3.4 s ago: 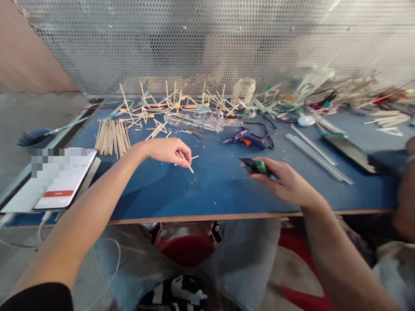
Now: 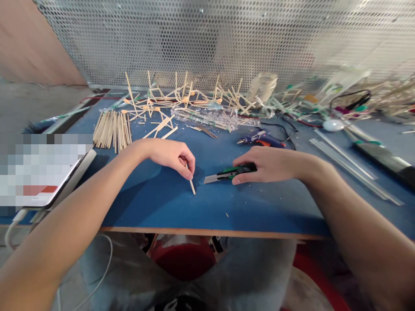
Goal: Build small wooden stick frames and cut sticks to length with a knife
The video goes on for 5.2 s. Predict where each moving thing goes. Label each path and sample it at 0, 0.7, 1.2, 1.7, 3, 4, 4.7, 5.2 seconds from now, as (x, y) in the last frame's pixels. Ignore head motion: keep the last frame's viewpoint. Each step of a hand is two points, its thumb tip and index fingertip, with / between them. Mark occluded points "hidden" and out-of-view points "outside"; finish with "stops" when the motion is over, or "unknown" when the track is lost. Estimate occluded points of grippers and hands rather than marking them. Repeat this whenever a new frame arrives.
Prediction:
green and black utility knife: (232, 173) (233, 171) (226, 170) (227, 174) (226, 178) (216, 181) stops
right hand: (234, 182)/(244, 178) (236, 184)/(245, 178) (232, 179)/(220, 173) (230, 182)/(215, 176) (228, 184)/(213, 177) stops

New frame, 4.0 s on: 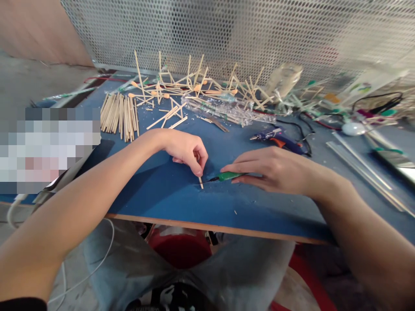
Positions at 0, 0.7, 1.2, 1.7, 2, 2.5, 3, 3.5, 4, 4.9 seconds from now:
green and black utility knife: (227, 176) (231, 176) (228, 177) (240, 167) (234, 172) (237, 173) (232, 175) (226, 177) (232, 174) hidden
right hand: (240, 180)/(221, 172) (240, 182)/(222, 174) (239, 181)/(223, 173) (246, 173)/(229, 166) (242, 177)/(226, 170) (243, 179)/(228, 171) (241, 181)/(223, 173) (238, 182)/(221, 173) (237, 183)/(220, 174) unknown

